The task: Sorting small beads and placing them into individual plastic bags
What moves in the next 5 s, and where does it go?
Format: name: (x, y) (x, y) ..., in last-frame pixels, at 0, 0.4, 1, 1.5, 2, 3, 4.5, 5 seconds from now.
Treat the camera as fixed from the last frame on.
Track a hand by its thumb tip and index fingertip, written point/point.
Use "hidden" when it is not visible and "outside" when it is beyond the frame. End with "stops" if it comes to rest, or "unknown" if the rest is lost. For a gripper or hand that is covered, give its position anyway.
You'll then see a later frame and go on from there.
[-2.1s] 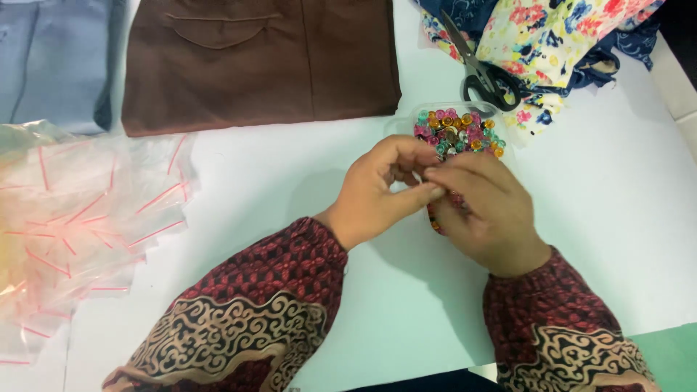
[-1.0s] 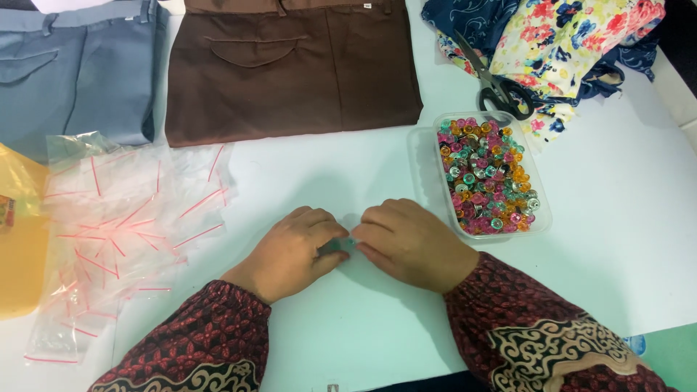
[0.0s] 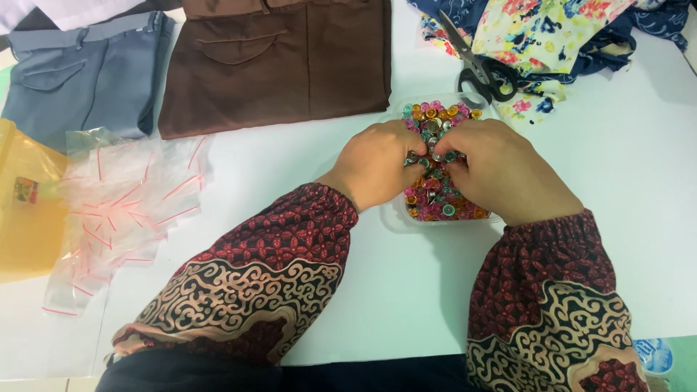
translucent teal bead: hidden (410, 157) (275, 236) (295, 246) stops
left hand: (417, 169)/(421, 157) (412, 163)/(417, 153) (273, 237)/(267, 230) (286, 247)/(288, 240) (286, 241)/(291, 228) (416, 176)/(423, 174) (272, 226)/(271, 221) (270, 227)/(280, 217)
right hand: (456, 162)/(437, 157) (453, 154)/(439, 148) (314, 238)/(301, 235) (295, 237)/(291, 238) (427, 141)/(422, 134) (450, 178)/(448, 186) (313, 216)/(305, 207) (319, 219)/(305, 216)

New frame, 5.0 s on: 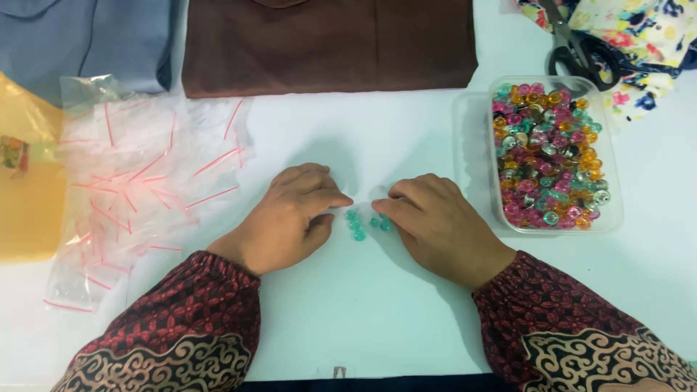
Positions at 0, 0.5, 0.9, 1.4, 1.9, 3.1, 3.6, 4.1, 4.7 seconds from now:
translucent teal bead: hidden hidden hidden hidden hidden hidden (508, 160) (331, 213) (334, 203)
translucent teal bead: hidden hidden hidden hidden hidden hidden (543, 160) (456, 176) (371, 193)
left hand: (330, 216)/(343, 205) (326, 199)/(345, 186) (325, 194)/(343, 188) (498, 185)/(506, 173) (496, 155)/(483, 148) (503, 157)/(485, 153) (509, 163)/(525, 157) (329, 217)/(329, 211) (319, 209)/(324, 203)
right hand: (395, 212)/(380, 208) (504, 174)/(492, 165) (577, 170)/(561, 156) (565, 180)/(543, 184) (567, 184)/(554, 186) (569, 186)/(574, 194) (579, 174)/(579, 159) (403, 254)/(400, 244) (358, 200)/(345, 193)

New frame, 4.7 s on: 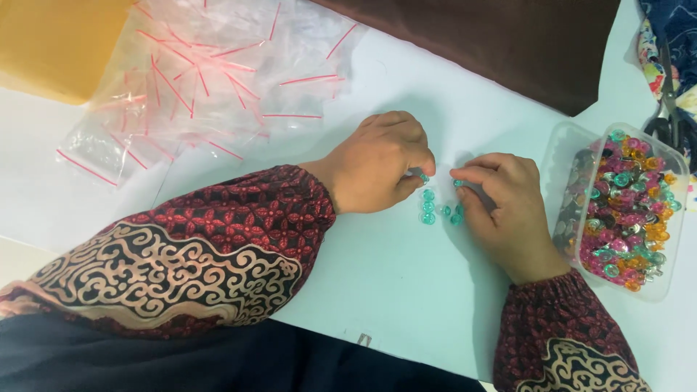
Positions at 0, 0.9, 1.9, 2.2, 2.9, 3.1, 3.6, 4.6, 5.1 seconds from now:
translucent teal bead: (425, 177) (436, 190) (439, 192) (439, 192) (439, 192) hidden hidden hidden hidden
translucent teal bead: hidden hidden hidden hidden hidden hidden (648, 284) (559, 213) (434, 206)
left hand: (415, 177)/(424, 173) (425, 180)/(432, 183) (415, 169)/(435, 181) (428, 164)/(454, 179) (461, 179)/(481, 185) (553, 223)/(565, 226) (617, 268)/(624, 276) (528, 207)/(546, 204) (426, 210)/(434, 202)
right hand: (464, 184)/(455, 172) (473, 186)/(455, 172) (498, 196)/(472, 190) (611, 200)/(601, 190) (644, 191)/(624, 179) (631, 193)/(615, 193) (678, 193)/(679, 183) (670, 207)/(646, 209) (479, 225)/(474, 221)

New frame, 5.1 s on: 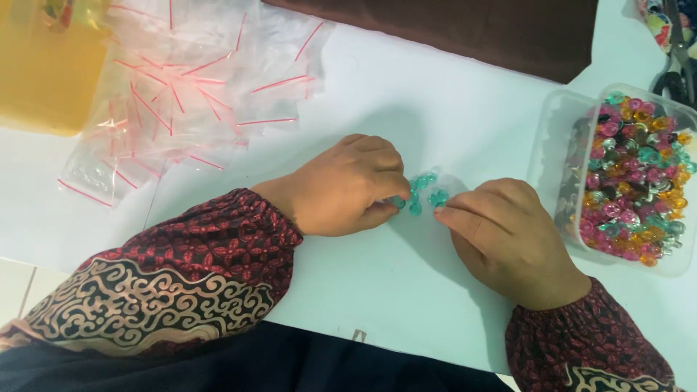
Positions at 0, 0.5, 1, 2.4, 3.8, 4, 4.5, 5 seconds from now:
left hand: (397, 205)/(402, 196) (385, 205)/(395, 195) (383, 221)/(407, 182) (382, 225)/(415, 183) (396, 207)/(413, 151) (381, 217)/(396, 179) (286, 303)/(283, 248) (235, 281)/(226, 234)
right hand: (450, 216)/(440, 214) (436, 218)/(432, 212) (458, 200)/(436, 179) (473, 202)/(457, 175) (484, 185)/(472, 156) (488, 198)/(479, 176) (282, 210)/(268, 196) (201, 65)/(186, 28)

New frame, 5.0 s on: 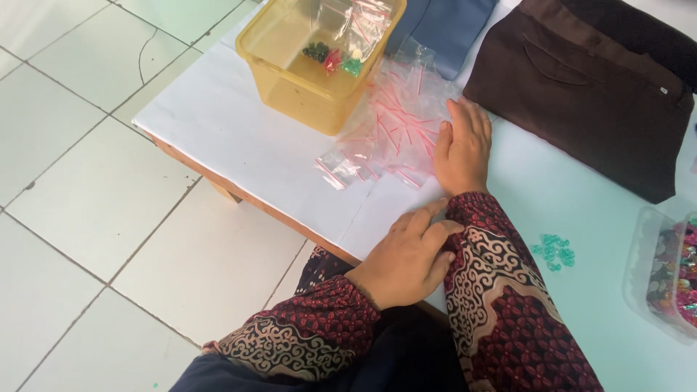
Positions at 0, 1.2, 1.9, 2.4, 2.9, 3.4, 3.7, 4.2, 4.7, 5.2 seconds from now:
small clear zip bag with red strip: hidden (439, 129) (536, 176) (601, 207) (584, 196) (576, 201) (585, 203) (591, 210) (596, 199) (590, 194)
left hand: (453, 257)/(460, 223) (465, 268)/(478, 232) (524, 224)/(533, 179) (596, 201)/(610, 200) (578, 201)/(574, 199) (566, 205)/(563, 205) (570, 205)/(566, 206) (593, 208)/(578, 212) (578, 176)/(579, 147) (559, 174)/(550, 178)
right hand: (446, 123)/(451, 103) (426, 141)/(432, 140) (552, 192)/(551, 190) (607, 212)/(615, 200) (609, 215)/(639, 201) (608, 217)/(608, 207) (594, 219)/(600, 218) (591, 215)/(590, 210) (624, 213)/(623, 208) (617, 213)/(620, 210)

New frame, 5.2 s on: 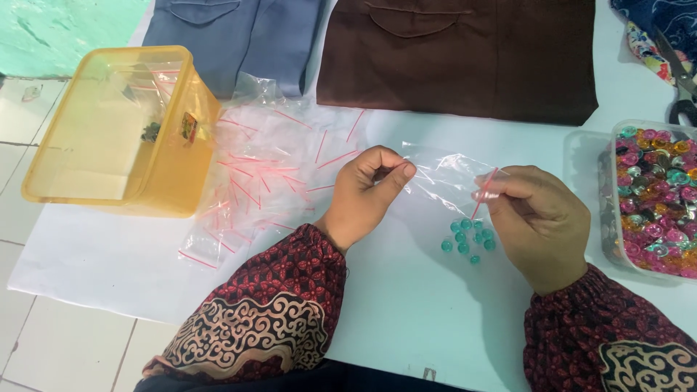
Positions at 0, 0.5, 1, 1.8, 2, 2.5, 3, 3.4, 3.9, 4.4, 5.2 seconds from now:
small clear zip bag with red strip: (449, 181) (451, 205) (441, 217) (426, 201) (429, 206) (437, 214) (442, 224) (431, 211) stops
left hand: (411, 169)/(404, 176) (454, 243)/(462, 178) (455, 228)/(454, 190) (448, 229)/(436, 174) (450, 234)/(441, 179) (451, 245)/(449, 187) (456, 258)/(458, 199) (450, 245)/(447, 185) (450, 246)/(449, 185) stops
right hand: (486, 190)/(480, 191) (475, 197)/(465, 195) (461, 208)/(454, 207) (483, 257)/(485, 233) (488, 248)/(485, 234) (497, 216)/(490, 199) (477, 229)/(473, 210) (489, 231)/(467, 217) (478, 247)/(464, 239) (483, 241)/(468, 245) (490, 220)/(478, 213)

